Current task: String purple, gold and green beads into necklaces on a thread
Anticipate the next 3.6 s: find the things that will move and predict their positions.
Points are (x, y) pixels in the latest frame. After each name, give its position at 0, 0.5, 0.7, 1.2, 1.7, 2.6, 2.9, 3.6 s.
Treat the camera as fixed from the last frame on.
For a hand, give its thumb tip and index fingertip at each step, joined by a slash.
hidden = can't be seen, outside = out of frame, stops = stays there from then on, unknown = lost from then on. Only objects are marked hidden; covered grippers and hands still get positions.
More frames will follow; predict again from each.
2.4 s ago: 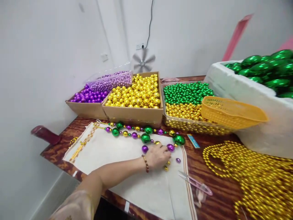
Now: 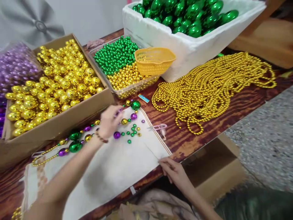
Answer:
long needle with thread: (152, 153) hidden hidden hidden (154, 152) (132, 164) (124, 175) (125, 190)
small green bead: hidden hidden hidden hidden hidden (115, 157) (103, 174) (101, 173)
handful of small lilac beads: hidden hidden hidden (137, 124) (130, 129) stops
right hand: (160, 161)/(158, 165) (161, 162)/(160, 169) (160, 162)/(159, 168) (162, 164)/(159, 167) (162, 168)/(160, 167) (143, 184)/(143, 177) (137, 194)/(137, 187) (137, 205)/(135, 201)

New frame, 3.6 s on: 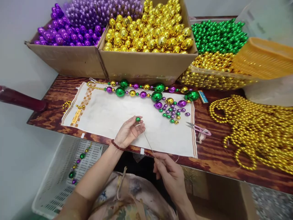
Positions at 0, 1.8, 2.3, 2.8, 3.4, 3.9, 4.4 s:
long needle with thread: (149, 144) hidden hidden (144, 123) (140, 127) (138, 127) (140, 131)
small green bead: (138, 119) hidden hidden (148, 133) (145, 140) (144, 141) (145, 143)
large purple bead: hidden hidden hidden (116, 86) (127, 110) (127, 110) (132, 111)
left hand: (137, 116)/(140, 117) (102, 53)/(106, 55) (103, 29)/(100, 30) (118, 85)/(116, 79) (128, 112)/(127, 106) (126, 108)/(128, 105) (130, 109)/(131, 108)

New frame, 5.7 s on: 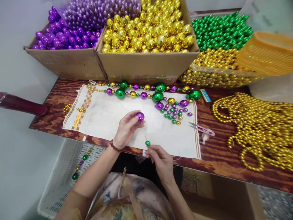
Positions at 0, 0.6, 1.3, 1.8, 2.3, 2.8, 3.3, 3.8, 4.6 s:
long needle with thread: (145, 134) (149, 137) (147, 138) (144, 136) (151, 118) (178, 131) (181, 131) (183, 132) (180, 134)
small green bead: (148, 143) (151, 145) (148, 143) (148, 147) (161, 148) (176, 149) (177, 150) (179, 149) (184, 155)
large purple bead: (140, 117) (144, 123) (144, 125) (137, 118) (152, 129) (176, 141) (179, 142) (180, 142) (183, 145)
small gold bead: (178, 123) (178, 123) (178, 123) (178, 123) (178, 123) (178, 123) (178, 123) (176, 121) (173, 116)
left hand: (139, 116)/(140, 111) (146, 128)/(143, 117) (147, 130)/(144, 117) (143, 121)/(139, 111) (154, 135)/(153, 120) (162, 117)/(165, 115) (173, 122)/(175, 119) (159, 119)/(161, 118) (179, 115)/(182, 114)
right hand: (149, 148)/(147, 149) (152, 148)/(149, 148) (148, 146)/(146, 146) (149, 150)/(146, 151) (152, 140)/(149, 141) (173, 150)/(170, 151) (175, 154)/(173, 153) (179, 153)/(175, 154) (185, 160)/(181, 162)

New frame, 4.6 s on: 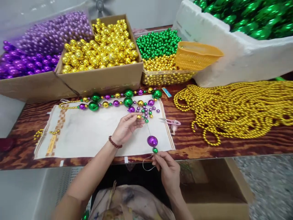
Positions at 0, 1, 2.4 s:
long needle with thread: (149, 131) (136, 130) hidden
small green bead: (155, 150) (140, 143) hidden
large purple bead: (152, 141) (137, 135) hidden
small gold bead: (139, 117) (133, 124) hidden
left hand: (139, 116)/(143, 115) (133, 123)/(134, 120) (91, 126)/(93, 126)
right hand: (156, 154)/(154, 157) (140, 149)/(140, 149) unknown

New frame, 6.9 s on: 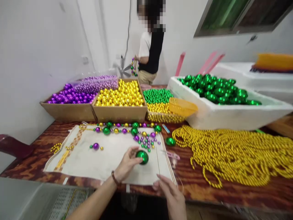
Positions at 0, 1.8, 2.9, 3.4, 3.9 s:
large green bead: (142, 158) hidden (134, 144) (133, 140) (135, 142)

